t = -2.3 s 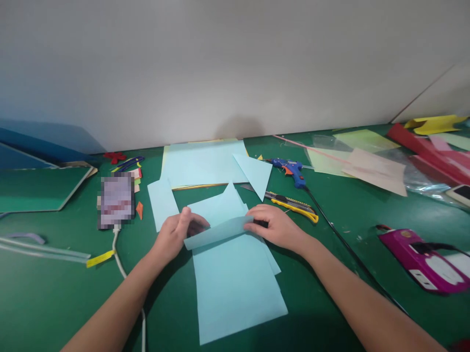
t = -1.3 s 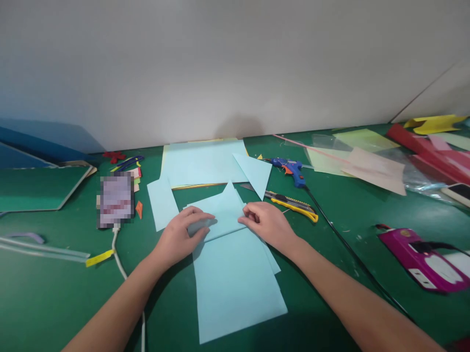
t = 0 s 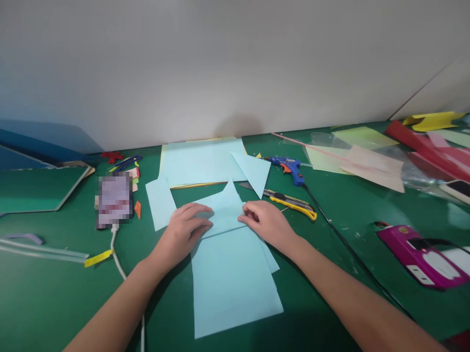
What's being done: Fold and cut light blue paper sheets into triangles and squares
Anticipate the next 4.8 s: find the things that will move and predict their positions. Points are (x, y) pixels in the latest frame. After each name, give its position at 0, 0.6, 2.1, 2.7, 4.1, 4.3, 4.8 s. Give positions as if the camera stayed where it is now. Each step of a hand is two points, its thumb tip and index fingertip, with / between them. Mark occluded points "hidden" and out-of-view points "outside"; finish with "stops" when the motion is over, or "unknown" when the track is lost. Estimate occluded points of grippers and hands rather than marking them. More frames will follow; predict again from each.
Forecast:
yellow utility knife: (291, 202) (291, 202) (291, 202) (291, 202) (277, 196) (275, 201) (274, 209)
left hand: (206, 223)/(211, 227) (207, 224)/(216, 229) (194, 224)/(214, 230) (194, 225)/(214, 230) (211, 234)/(214, 215) (211, 234)/(215, 214) (208, 230)/(217, 216)
right hand: (239, 218)/(248, 221) (246, 217)/(243, 220) (219, 240)/(196, 242) (225, 240)/(205, 241) (276, 202)/(275, 195) (273, 205)/(268, 198) (271, 213)/(255, 209)

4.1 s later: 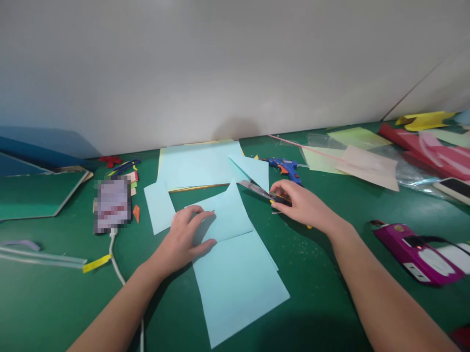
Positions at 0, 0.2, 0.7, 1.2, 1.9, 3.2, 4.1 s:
yellow utility knife: (275, 198) (272, 202) (272, 210) (267, 216) (268, 217) (268, 219) (266, 221)
left hand: (210, 237)/(213, 217) (209, 236)/(214, 216) (207, 232)/(215, 218) (207, 232)/(220, 223) (209, 231)/(224, 223) (210, 233)/(224, 221) (211, 233)/(221, 219)
right hand: (274, 203)/(273, 196) (271, 206)/(265, 200) (269, 215)/(253, 210) (261, 219)/(248, 215) (263, 220)/(249, 218) (261, 223)/(251, 223) (257, 227)/(246, 228)

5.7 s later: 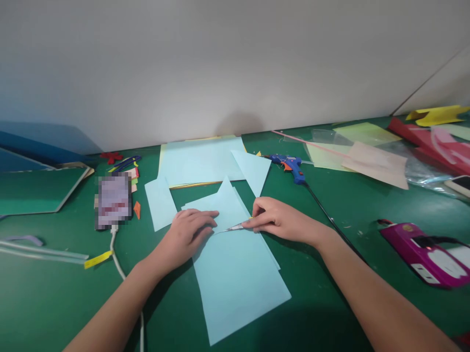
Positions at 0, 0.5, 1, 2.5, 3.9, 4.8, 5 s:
yellow utility knife: (258, 225) (253, 228) (246, 227) hidden (235, 230) (230, 233) (227, 234)
left hand: (209, 227)/(215, 228) (203, 225)/(215, 228) (193, 227)/(216, 225) (198, 231)/(214, 229) (199, 226)/(216, 227) stops
right hand: (253, 227)/(240, 230) (247, 233)/(233, 230) (248, 230)/(234, 234) (252, 217)/(244, 221) (238, 232)/(227, 234) (232, 235)/(222, 237) (228, 237)/(219, 239)

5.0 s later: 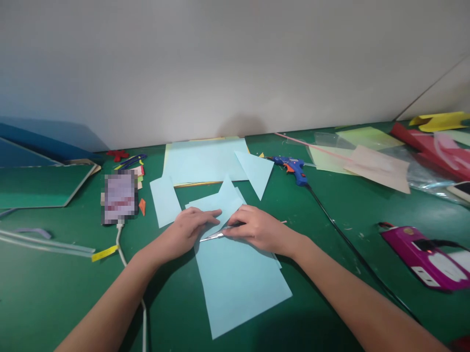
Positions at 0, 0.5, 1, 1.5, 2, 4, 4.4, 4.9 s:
large light blue paper sheet: (239, 278) (240, 277) (241, 274) (242, 277) (240, 279) (235, 251) (235, 253) (234, 259)
light blue paper strip: (224, 217) (226, 217) (226, 218) (221, 220) (173, 188) (168, 196) stops
yellow utility knife: (232, 230) (248, 225) (271, 203) (285, 211) stops
folded light blue paper triangle: (228, 189) (228, 189) (228, 189) (228, 189) (233, 194) (239, 170) stops
left hand: (206, 224)/(220, 224) (212, 228)/(221, 222) (213, 235)/(214, 201) (203, 235)/(216, 206) (181, 207)/(172, 193) (207, 215)/(190, 195) (205, 210)/(196, 213) (211, 214)/(200, 220)
right hand: (231, 235)/(222, 236) (250, 226)/(240, 230) (269, 205)/(254, 191) (244, 217)/(230, 200) (238, 232)/(231, 220) (249, 207)/(247, 199) (246, 219)/(230, 220) (231, 256)/(215, 236)

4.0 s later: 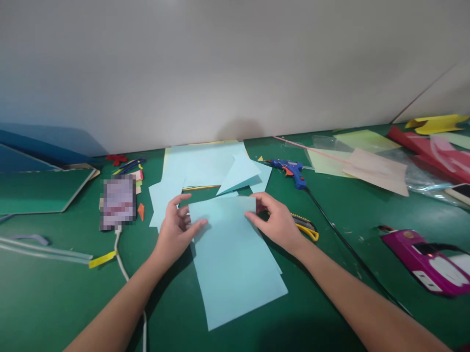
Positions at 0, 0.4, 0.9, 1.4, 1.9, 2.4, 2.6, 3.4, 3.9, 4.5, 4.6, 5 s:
large light blue paper sheet: (235, 257) (235, 259) (234, 265) (245, 270) (248, 266) (247, 266) stops
left hand: (206, 221)/(189, 200) (205, 215)/(195, 218) (210, 220)/(199, 225) (221, 228)/(211, 227) (222, 229)/(204, 220) (221, 231)/(207, 225) (216, 224)/(204, 222) (220, 229)/(207, 223) (223, 235)/(212, 228) (218, 234)/(219, 229) (217, 235)/(219, 228) (217, 234)/(222, 237)
right hand: (248, 212)/(247, 204) (246, 225)/(230, 225) (231, 263)/(214, 242) (227, 249)/(219, 219) (227, 244)/(224, 213) (229, 244)/(224, 215) (230, 246)/(224, 216) (228, 242)/(227, 211) (229, 236)/(230, 208) (230, 239)/(221, 228) (230, 244)/(221, 244) (228, 251)/(218, 251)

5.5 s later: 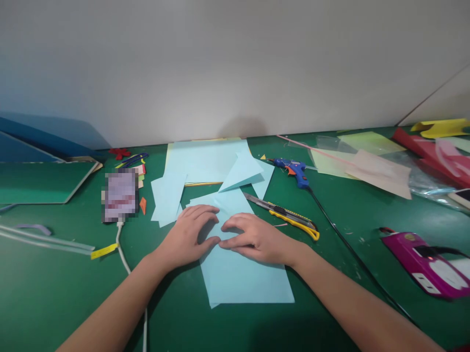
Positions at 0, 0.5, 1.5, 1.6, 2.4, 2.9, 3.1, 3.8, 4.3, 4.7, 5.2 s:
left hand: (217, 238)/(220, 225) (217, 239)/(221, 219) (219, 271)/(220, 217) (220, 271)/(221, 217) (219, 240)/(218, 220) (219, 241)/(218, 221) (220, 242)/(220, 219) (219, 240)/(218, 220) (221, 243)/(217, 220) (224, 260)/(217, 228) (224, 258)/(223, 217)
right hand: (230, 248)/(219, 250) (230, 248)/(219, 251) (230, 249)/(219, 250) (231, 249)/(220, 251) (229, 249)/(219, 251) (229, 243)/(223, 247) (232, 225)/(227, 234) (225, 219)/(216, 222) (223, 216)/(216, 221) (222, 220)/(213, 213) (232, 230)/(222, 219)

